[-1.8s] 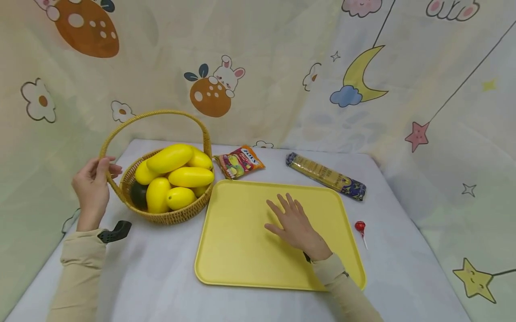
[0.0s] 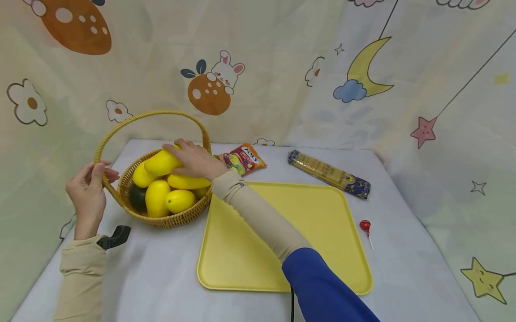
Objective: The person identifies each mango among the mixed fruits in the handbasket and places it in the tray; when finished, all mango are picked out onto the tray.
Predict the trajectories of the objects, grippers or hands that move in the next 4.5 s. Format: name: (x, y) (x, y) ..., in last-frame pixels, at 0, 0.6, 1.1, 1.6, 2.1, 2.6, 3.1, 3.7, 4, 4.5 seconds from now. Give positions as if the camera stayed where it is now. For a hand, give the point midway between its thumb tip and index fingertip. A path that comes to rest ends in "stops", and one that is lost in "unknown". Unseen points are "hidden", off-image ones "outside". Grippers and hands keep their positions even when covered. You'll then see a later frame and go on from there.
yellow mango: (166, 161) (165, 161) (167, 158) (180, 158) (196, 160) (215, 163) (227, 169) (236, 178) (236, 185) (235, 190)
right hand: (167, 159) (166, 161) (169, 158) (183, 158) (199, 160) (218, 163) (229, 170) (238, 179) (239, 184) (237, 189)

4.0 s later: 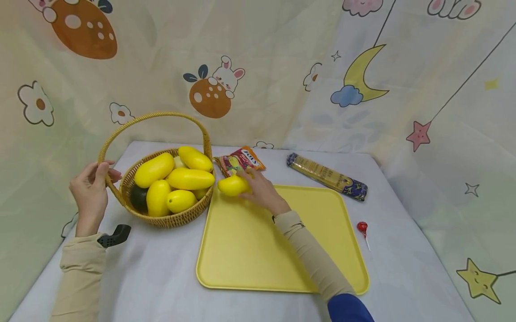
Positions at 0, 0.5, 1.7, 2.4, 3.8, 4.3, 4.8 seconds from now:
right hand: (238, 185) (236, 190) (234, 188) (199, 179) (185, 180) (186, 179) (198, 179)

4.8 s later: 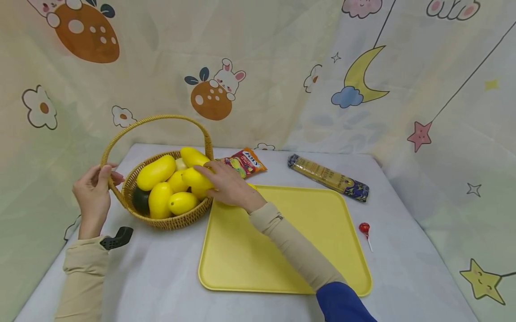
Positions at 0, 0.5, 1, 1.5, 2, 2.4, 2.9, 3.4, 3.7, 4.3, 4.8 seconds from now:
yellow mango: (202, 182) (219, 181) (223, 190) (228, 201) (231, 211) (231, 213) (231, 218) (229, 220) stops
right hand: (200, 181) (218, 180) (221, 190) (227, 201) (228, 211) (229, 214) (224, 217) (225, 220) (223, 216) (191, 204) (181, 204)

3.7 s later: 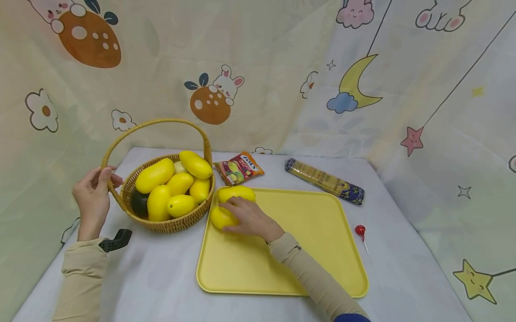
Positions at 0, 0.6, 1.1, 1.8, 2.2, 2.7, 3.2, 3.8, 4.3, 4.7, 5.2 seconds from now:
yellow mango: (181, 206) (181, 206) (181, 205) (181, 205) (188, 197) (209, 209) (213, 225) (220, 240) (222, 247) (229, 260) (229, 260)
right hand: (221, 218) (190, 206) (180, 206) (174, 206) (182, 198) (205, 212) (209, 229) (215, 244) (213, 246) (210, 231) (195, 208)

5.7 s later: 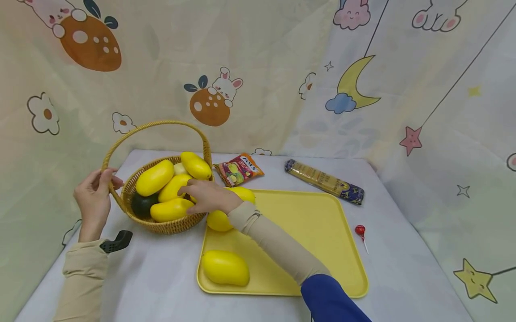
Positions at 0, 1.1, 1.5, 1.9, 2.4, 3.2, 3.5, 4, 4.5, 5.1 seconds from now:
yellow mango: (173, 210) (174, 208) (174, 208) (173, 203) (196, 181) (255, 185) (265, 186) (272, 195) stops
right hand: (182, 206) (166, 214) (166, 214) (168, 208) (194, 185) (255, 187) (267, 189) (273, 196) (272, 197) (264, 191)

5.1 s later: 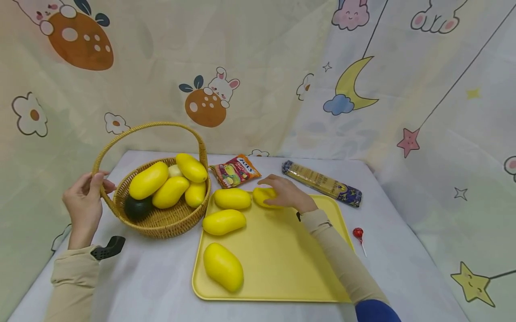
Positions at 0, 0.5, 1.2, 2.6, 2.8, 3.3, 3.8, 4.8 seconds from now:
yellow mango: (191, 167) (191, 167) (191, 167) (190, 170) (188, 171) (196, 173) (214, 184) (262, 210)
right hand: (261, 193) (225, 183) (194, 174) (186, 172) (187, 175) (198, 175) (219, 186) (268, 212)

